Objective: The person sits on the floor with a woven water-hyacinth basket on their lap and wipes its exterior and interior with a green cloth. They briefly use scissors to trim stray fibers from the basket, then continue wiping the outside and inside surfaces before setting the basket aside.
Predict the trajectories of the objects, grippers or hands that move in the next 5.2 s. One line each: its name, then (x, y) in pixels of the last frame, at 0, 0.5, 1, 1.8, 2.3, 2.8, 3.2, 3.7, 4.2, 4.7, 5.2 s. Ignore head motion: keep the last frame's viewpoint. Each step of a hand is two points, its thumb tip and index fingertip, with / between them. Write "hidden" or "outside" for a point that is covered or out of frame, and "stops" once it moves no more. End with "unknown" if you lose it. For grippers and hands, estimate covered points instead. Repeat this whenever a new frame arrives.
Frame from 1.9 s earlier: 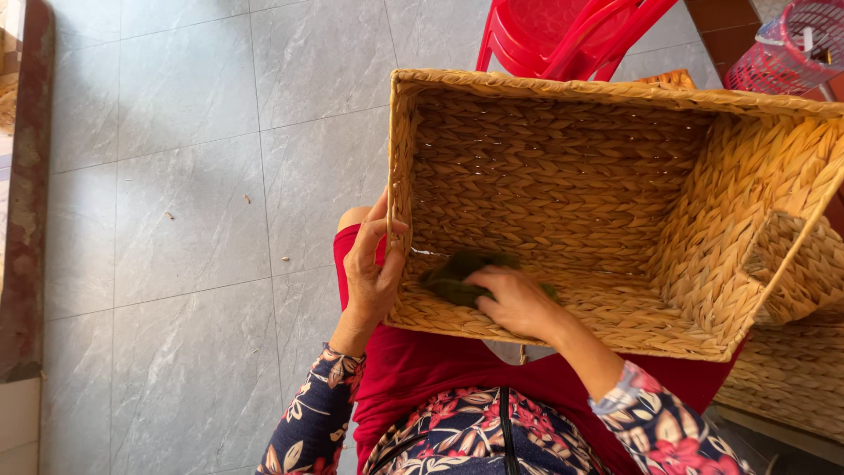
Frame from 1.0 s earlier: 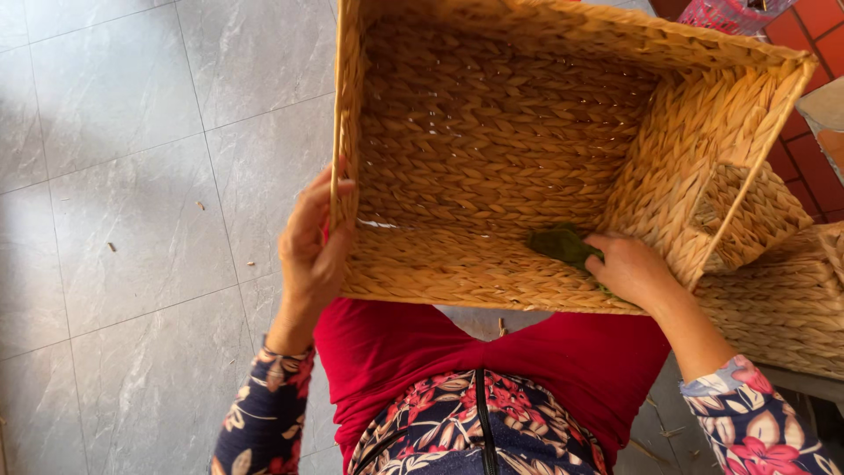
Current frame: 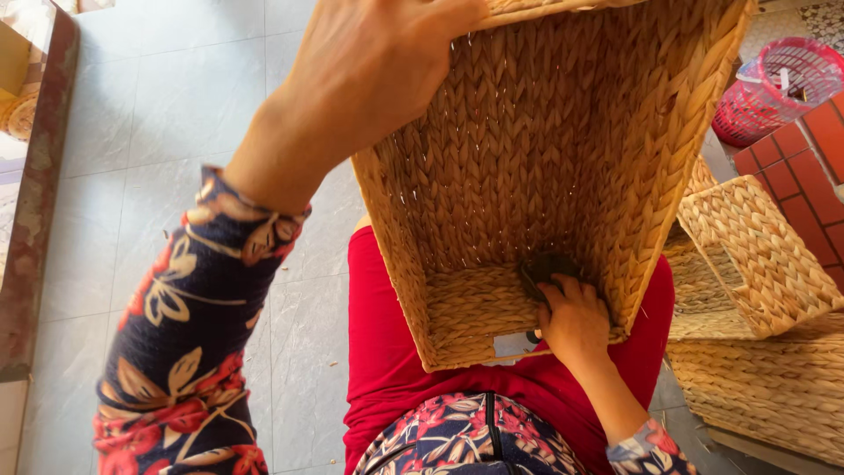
large rectangular woven basket: (532, 167) (524, 168) (578, 138) (580, 132) (568, 135) (574, 129) (573, 131) (569, 133) (579, 134) (564, 144) (563, 141)
dark green cloth: (546, 273) (551, 281) (567, 283) (560, 255) (468, 261) (465, 257) (556, 251) (450, 264) (537, 256) (526, 255) (448, 268)
right hand: (544, 306)/(543, 284) (553, 308)/(550, 292) (576, 312)/(572, 295) (563, 284)/(563, 264) (494, 292)/(488, 265) (473, 292)/(464, 271) (559, 284)/(557, 260) (449, 303)/(443, 284) (530, 287)/(528, 263) (543, 280)/(539, 256) (443, 301)/(441, 282)

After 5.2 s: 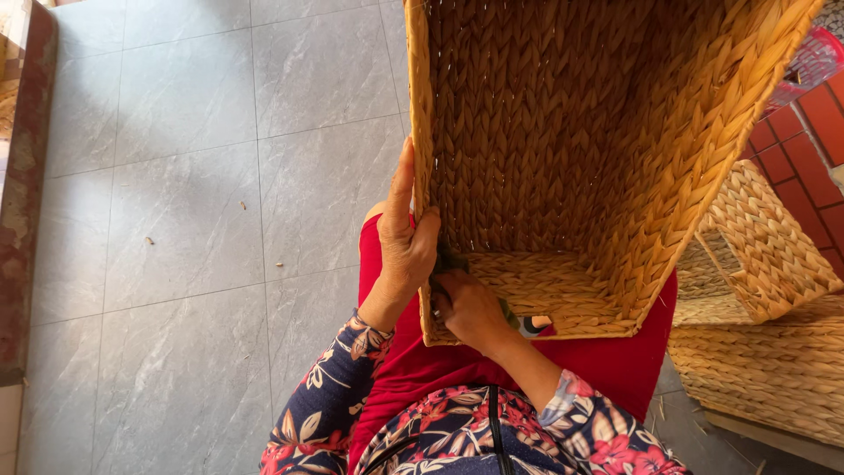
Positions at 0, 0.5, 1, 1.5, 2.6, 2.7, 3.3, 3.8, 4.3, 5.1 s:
large rectangular woven basket: (561, 148) (542, 204) (528, 210) (527, 202) (529, 207) (544, 188) (573, 160) (543, 191) (572, 235) (567, 229)
dark green cloth: (450, 267) (549, 258) (487, 263) (431, 275) (547, 257) (548, 260) (546, 261) (519, 272) (586, 278) (465, 276)
left hand: (426, 213)/(406, 145) (411, 223)/(381, 168) (399, 230)/(343, 166) (403, 228)/(365, 174) (405, 226)/(372, 167) (413, 225)/(388, 158) (438, 260)/(425, 217) (435, 185)/(482, 134) (484, 179)/(558, 152) (380, 246)/(368, 186)
right hand: (446, 298)/(443, 280) (551, 293)/(546, 271) (515, 288)/(505, 271) (433, 313)/(425, 287) (554, 285)/(551, 269) (567, 291)/(560, 267) (566, 282)/(559, 262) (550, 272)/(538, 250) (597, 290)/(592, 268) (469, 307)/(452, 285)

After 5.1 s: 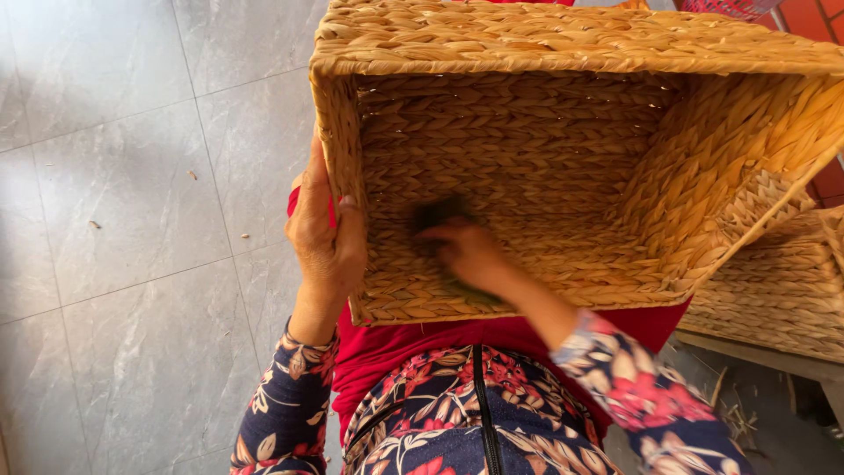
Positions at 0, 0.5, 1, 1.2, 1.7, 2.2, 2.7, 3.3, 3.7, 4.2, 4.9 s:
dark green cloth: (439, 224) (581, 208) (397, 216) (488, 213) (419, 223) (583, 212) (394, 216) (567, 212) (393, 223) (572, 213) (561, 219)
left hand: (341, 204)/(317, 138) (341, 207)/(318, 141) (343, 203)/(324, 133) (346, 208)/(326, 138) (346, 206)/(327, 138) (349, 212)/(330, 141) (341, 210)/(318, 138) (351, 210)/(332, 142) (341, 211)/(318, 144) (348, 211)/(328, 142) (339, 217)/(312, 155)
right hand: (446, 255)/(426, 235) (586, 240)/(579, 224) (409, 268)/(391, 244) (520, 253)/(506, 230) (445, 263)/(425, 244) (588, 240)/(576, 217) (398, 266)/(383, 241) (564, 238)/(558, 221) (408, 270)/(395, 251) (567, 242)/(562, 229) (574, 250)/(567, 235)

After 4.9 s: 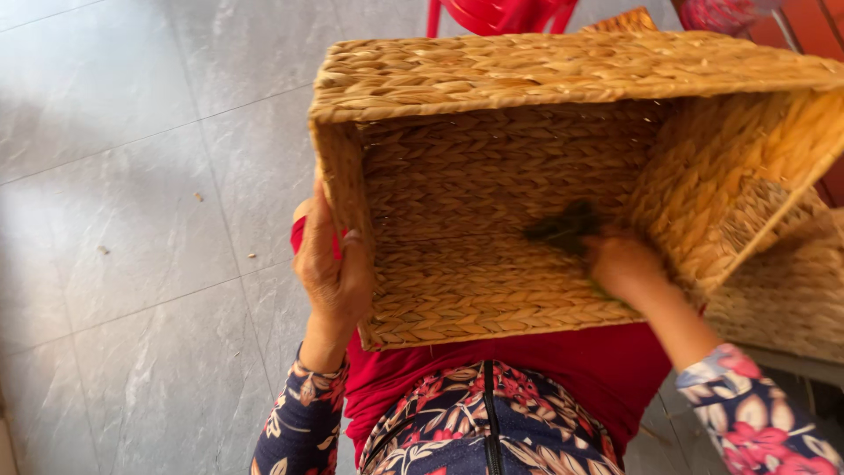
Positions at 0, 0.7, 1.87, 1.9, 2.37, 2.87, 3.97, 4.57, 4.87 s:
large rectangular woven basket: (541, 187) (527, 185) (563, 180) (564, 175) (515, 96) (504, 100) (521, 104) (518, 91) (514, 99)
dark green cloth: (564, 228) (502, 240) (585, 230) (584, 228) (523, 215) (518, 205) (439, 226) (425, 215) (528, 182)
left hand: (347, 237)/(321, 178) (333, 240)/(302, 177) (365, 220)/(349, 172) (364, 214)/(349, 164) outside outside (372, 226)/(327, 166) (375, 217)/(328, 149) (375, 219)/(328, 149)
right hand: (579, 259)/(571, 243) (537, 273)/(524, 250) (616, 251)/(608, 235) (612, 248)/(605, 232) (557, 208)/(547, 185) (523, 242)/(516, 219) (470, 260)/(453, 236) (432, 261)/(421, 237) (545, 212)/(543, 183)

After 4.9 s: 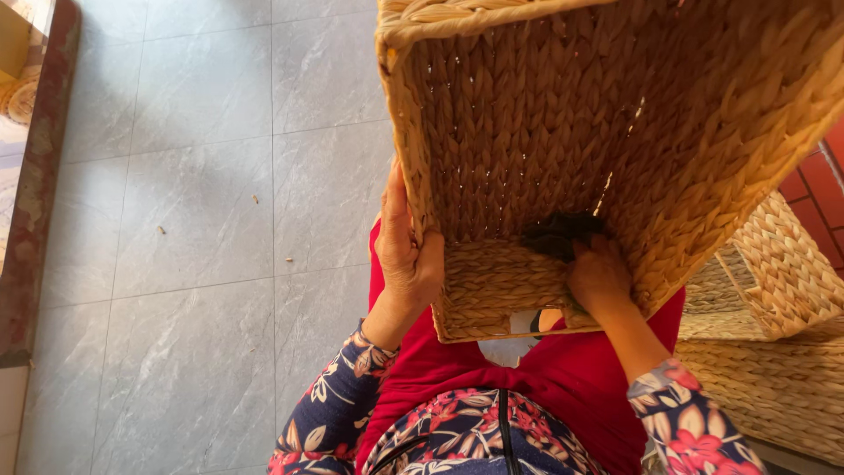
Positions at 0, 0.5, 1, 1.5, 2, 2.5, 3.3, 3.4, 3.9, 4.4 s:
large rectangular woven basket: (564, 142) (561, 142) (564, 146) (564, 145) (558, 147) (558, 147) (553, 149) (551, 147) (535, 189) (512, 197)
dark green cloth: (561, 235) (473, 251) (471, 252) (566, 244) (467, 274) (460, 250) (460, 260) (460, 258) (522, 252) (551, 244)
left hand: (421, 230)/(398, 159) (421, 226)/(397, 155) (419, 228)/(396, 153) (425, 219)/(392, 156) (417, 220)/(384, 156) (420, 225)/(390, 161) (415, 225)/(382, 154) (416, 227)/(377, 154) (403, 242)/(355, 185) (380, 255)/(308, 188)
right hand: (574, 266)/(575, 239) (491, 284)/(486, 256) (468, 294)/(463, 272) (587, 285)/(577, 256) (491, 318)/(485, 288) (461, 289)/(450, 267) (457, 310)/(447, 289) (472, 307)/(460, 286) (514, 304)/(504, 279) (563, 278)/(560, 264)

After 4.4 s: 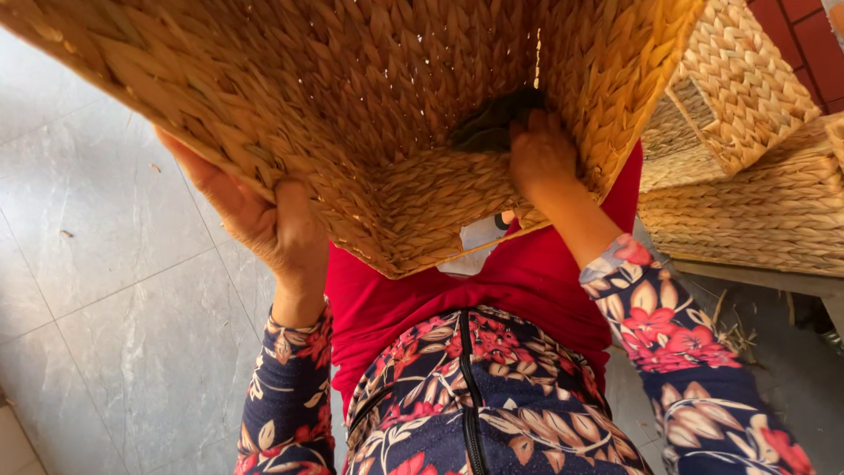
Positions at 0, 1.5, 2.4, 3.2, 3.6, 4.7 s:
large rectangular woven basket: (422, 79) (416, 48) (509, 153) (464, 149) (452, 158) (459, 150)
dark green cloth: (496, 121) (524, 144) (399, 216) (356, 227) (566, 195) (380, 236)
right hand: (515, 156)/(509, 141) (558, 196)/(530, 173) (418, 252)/(406, 237) (371, 267)/(362, 251) (571, 232)/(569, 219) (407, 286)/(397, 276)

